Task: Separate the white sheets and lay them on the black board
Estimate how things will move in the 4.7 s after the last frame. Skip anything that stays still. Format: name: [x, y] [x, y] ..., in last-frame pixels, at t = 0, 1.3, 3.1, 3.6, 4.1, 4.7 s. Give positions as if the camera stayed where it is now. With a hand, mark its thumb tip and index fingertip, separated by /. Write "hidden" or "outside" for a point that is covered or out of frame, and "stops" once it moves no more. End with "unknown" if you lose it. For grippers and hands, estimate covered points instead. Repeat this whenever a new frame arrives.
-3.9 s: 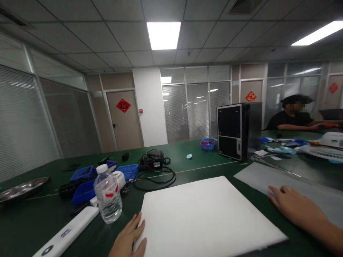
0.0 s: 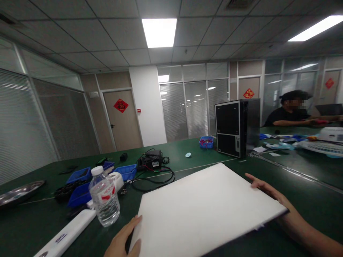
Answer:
white sheet: [201, 208] [202, 211] [303, 182] [303, 182] [295, 180] [293, 178]
translucent white film sheets: hidden hidden hidden hidden [283, 173] [202, 205]
glossy black board: [236, 239] [212, 240] hidden [204, 232] [195, 220] [195, 220]
left hand: [135, 238]/[139, 218] [141, 242]/[145, 231] [138, 227]/[141, 218] [149, 252]/[155, 235] [149, 243]/[153, 229] [143, 236]/[148, 225]
right hand: [255, 195]/[250, 190] [253, 229]/[244, 224] unknown

